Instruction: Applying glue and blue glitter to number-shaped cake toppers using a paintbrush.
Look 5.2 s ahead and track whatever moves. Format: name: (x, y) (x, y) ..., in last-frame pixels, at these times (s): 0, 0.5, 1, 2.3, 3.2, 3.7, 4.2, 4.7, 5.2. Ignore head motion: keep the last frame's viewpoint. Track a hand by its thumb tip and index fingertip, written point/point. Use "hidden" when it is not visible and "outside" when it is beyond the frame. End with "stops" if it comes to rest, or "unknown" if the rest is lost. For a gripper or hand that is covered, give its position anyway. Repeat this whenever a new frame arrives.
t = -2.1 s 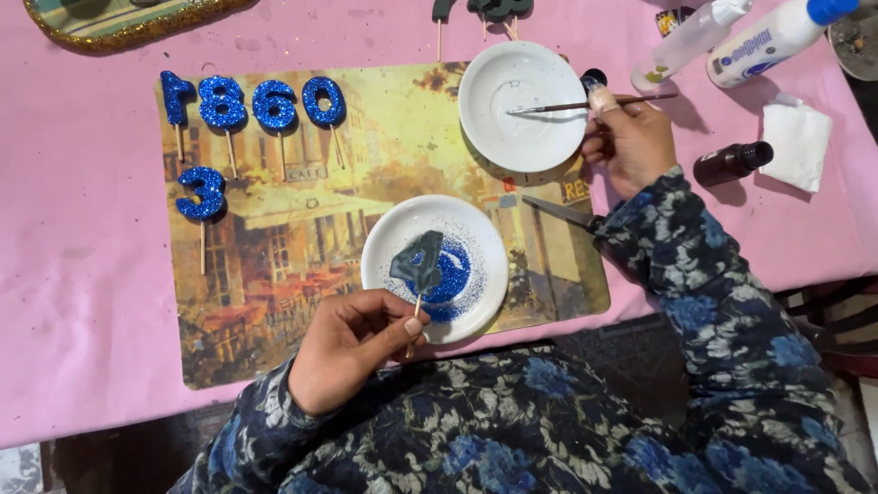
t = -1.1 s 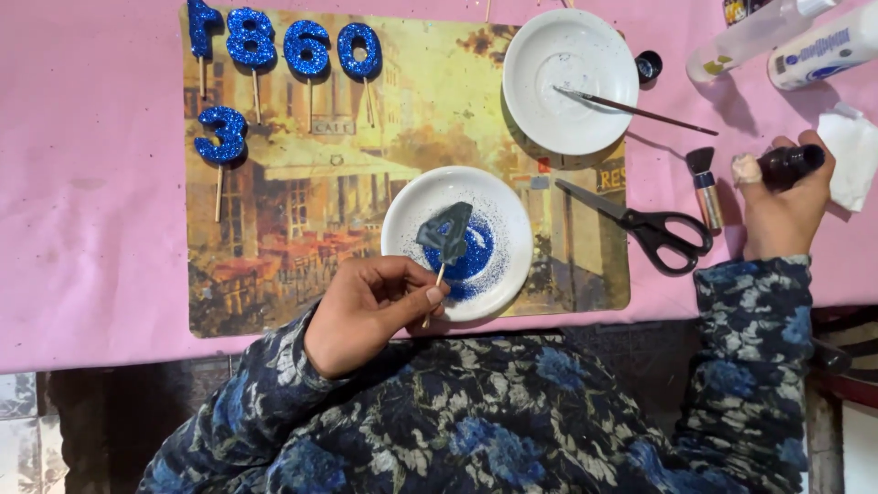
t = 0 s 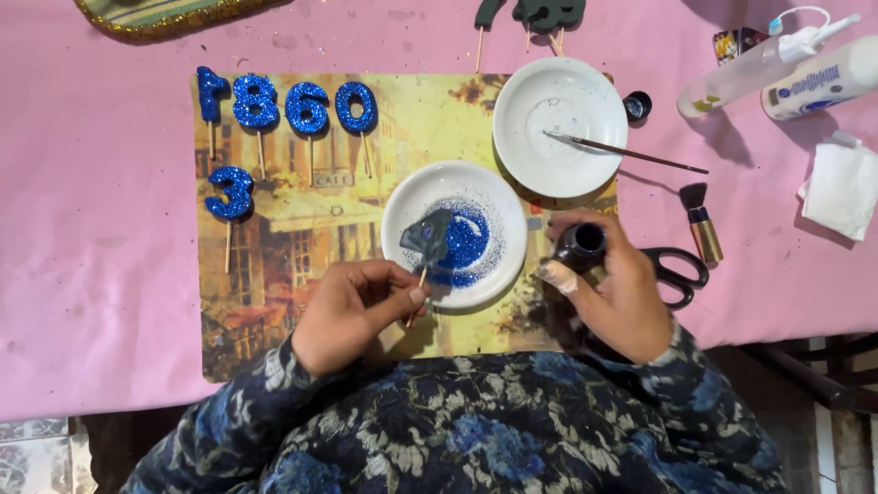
dark number 4 cake topper on a stick: (428, 239) (470, 227) (472, 224) (472, 225) (472, 226) (476, 229) stops
small brown glitter bottle: (576, 252) (553, 222) (544, 233) (546, 243) (535, 255) (542, 248) (547, 231) stops
left hand: (425, 295)/(428, 291) (459, 288)/(464, 282) (466, 282)/(470, 283) (468, 282)/(468, 286) (467, 283)/(470, 286) (469, 285)/(469, 291) (470, 287)/(468, 293) stops
right hand: (543, 263)/(560, 218) (555, 256)/(564, 177) (533, 267)/(543, 204) (548, 251)/(553, 209) (539, 278)/(534, 223) (544, 261)/(557, 210) (541, 268)/(564, 189) (552, 270)/(558, 204) (541, 263)/(551, 208)

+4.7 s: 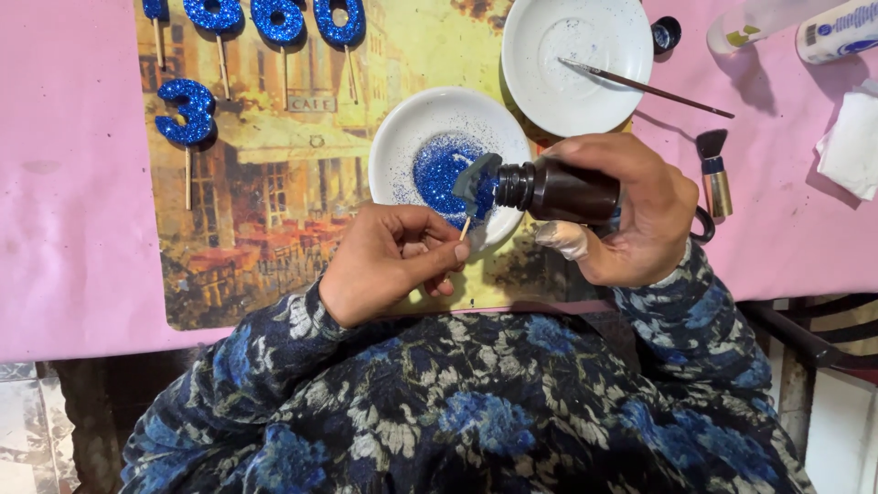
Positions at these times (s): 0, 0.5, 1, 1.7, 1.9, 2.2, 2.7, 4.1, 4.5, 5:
dark number 4 cake topper on a stick: (477, 185) (479, 185) (478, 189) (480, 194) (480, 195) (481, 195) (485, 196) (479, 203) stops
small brown glitter bottle: (560, 191) (558, 191) (558, 190) (553, 195) (557, 193) (562, 197) (568, 202) (549, 203) (540, 206) (549, 194)
right hand: (562, 229)/(575, 151) (550, 221)/(567, 156) (554, 230)/(569, 152) (555, 229)/(561, 157) (556, 227)/(566, 156) (560, 236)/(568, 160) (565, 237)/(578, 164) (545, 238)/(554, 167) (532, 247)/(540, 174) (544, 234)/(555, 159)

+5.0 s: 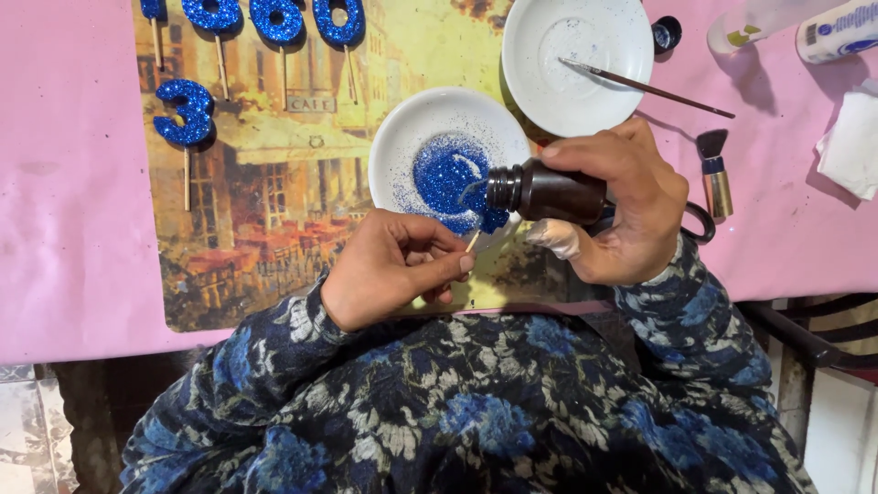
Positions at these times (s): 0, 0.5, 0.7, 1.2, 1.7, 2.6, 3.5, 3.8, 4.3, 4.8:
dark number 4 cake topper on a stick: (479, 203) (477, 202) (479, 201) (472, 198) (471, 198) (464, 193) stops
small brown glitter bottle: (549, 192) (547, 193) (553, 187) (564, 182) (557, 179) (556, 192) (560, 172) (560, 173) (561, 210) (554, 216)
right hand: (544, 232)/(555, 157) (543, 235)/(560, 155) (547, 229)/(574, 147) (557, 222)/(582, 144) (550, 212)/(566, 148) (549, 226)/(565, 156) (554, 204)/(578, 139) (546, 208)/(574, 143) (560, 242)/(568, 173) (548, 249)/(561, 172)

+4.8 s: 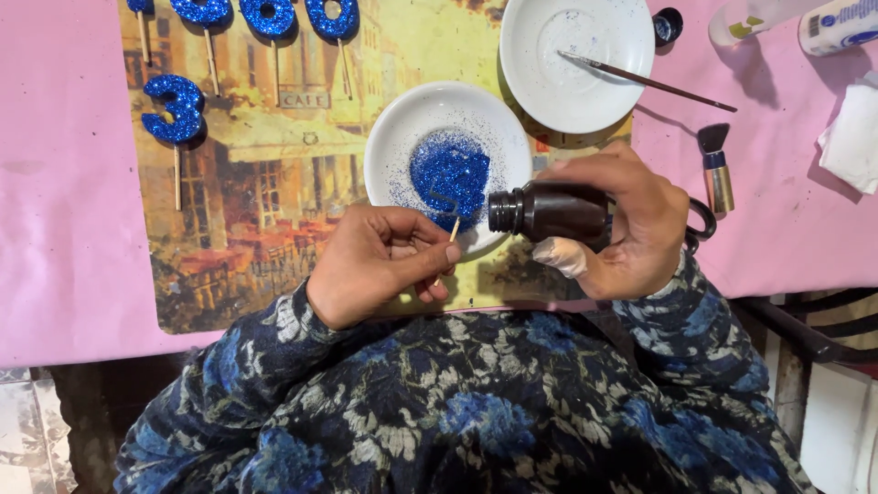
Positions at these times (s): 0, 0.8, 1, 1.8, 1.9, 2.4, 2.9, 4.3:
dark number 4 cake topper on a stick: (461, 187) (462, 187) (465, 187) (464, 178) (460, 177) (449, 172) (455, 175) (457, 183)
small brown glitter bottle: (551, 214) (542, 213) (569, 199) (582, 230) (584, 234) (779, 204) (803, 176) (811, 167)
left hand: (459, 253)/(453, 257) (459, 255)/(453, 257) (460, 256)/(448, 260) (451, 242)/(445, 239) (450, 243)/(446, 238) (449, 239)/(446, 243) (454, 246)/(454, 241) (466, 256)/(461, 258)
right hand: (546, 248)/(559, 170) (550, 243)/(557, 183) (571, 242)/(605, 175) (588, 282)/(602, 198) (596, 285)/(594, 192) (772, 285)/(800, 174) (771, 170)/(847, 162) (693, 180)/(657, 158)

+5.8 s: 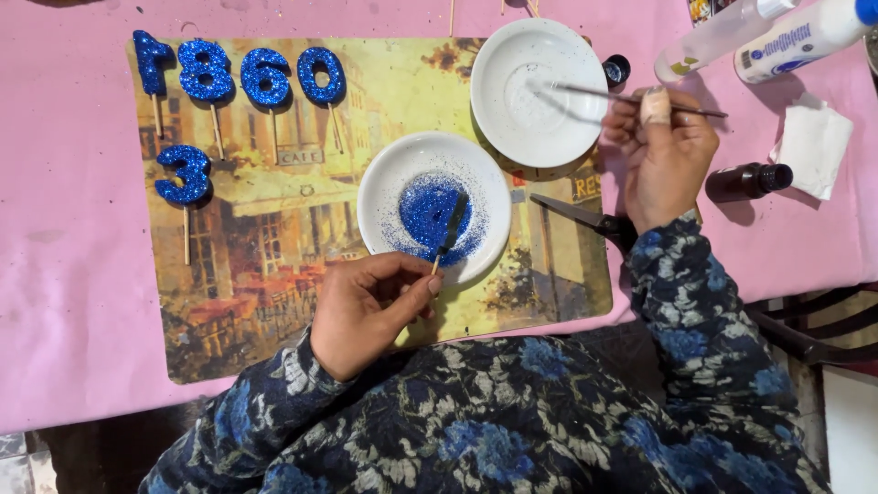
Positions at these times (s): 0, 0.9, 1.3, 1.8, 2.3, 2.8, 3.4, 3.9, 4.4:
dark number 4 cake topper on a stick: (454, 222) (450, 215) (450, 215) (450, 219) (457, 226) (455, 226) (438, 220) (433, 212) (430, 210)
thin paintbrush: (631, 99) (647, 124) (653, 103) (641, 140) (563, 222) (562, 225) (588, 208) (609, 223) (641, 228)
left hand: (436, 284)/(439, 276) (430, 276)/(443, 273) (431, 277)/(444, 275) (433, 280)/(445, 276) (435, 281)/(446, 284) (432, 281)/(443, 284) (414, 282)/(431, 278) (390, 242)/(396, 246) (384, 231)/(376, 234)
right hand: (647, 98)/(637, 93) (661, 123)/(659, 123) (666, 97)/(666, 97) (676, 136)/(658, 134) (617, 213)/(602, 208) (605, 240)/(599, 221) (629, 234)/(638, 201) (643, 229)/(639, 213) (682, 232)/(667, 222)

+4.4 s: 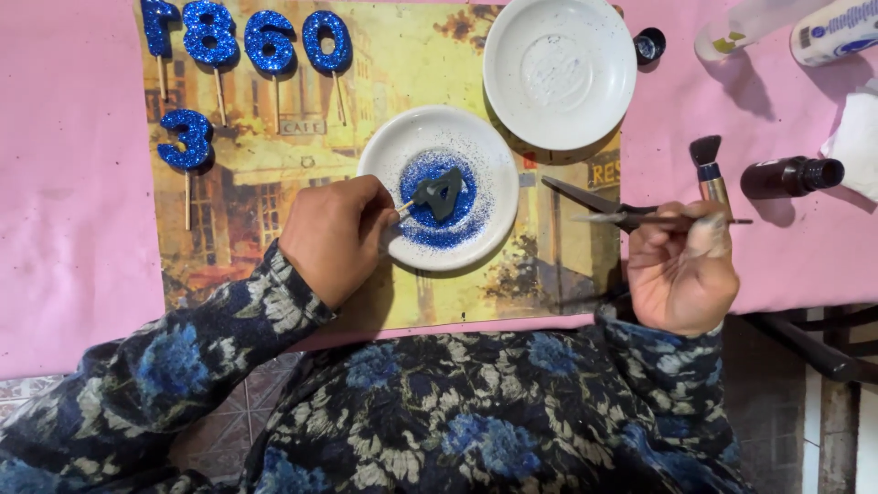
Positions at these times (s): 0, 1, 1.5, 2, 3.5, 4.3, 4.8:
dark number 4 cake topper on a stick: (439, 193) (469, 209) (448, 213) (439, 214) stops
thin paintbrush: (661, 220) (684, 131) (656, 144) (646, 127) stops
white glue bottle with blue cap: (837, 33) (837, 33) (837, 33) (837, 33) hidden (505, 393) (516, 386)
left hand: (391, 213)/(383, 216) (458, 219)/(456, 208) (431, 206)/(431, 185) (411, 221)/(396, 245) (382, 282)/(383, 264) (516, 460)/(488, 391) (571, 475)/(491, 385)
right hand: (707, 227)/(691, 217) (666, 126)/(674, 102) (646, 154)/(680, 108) outside unknown

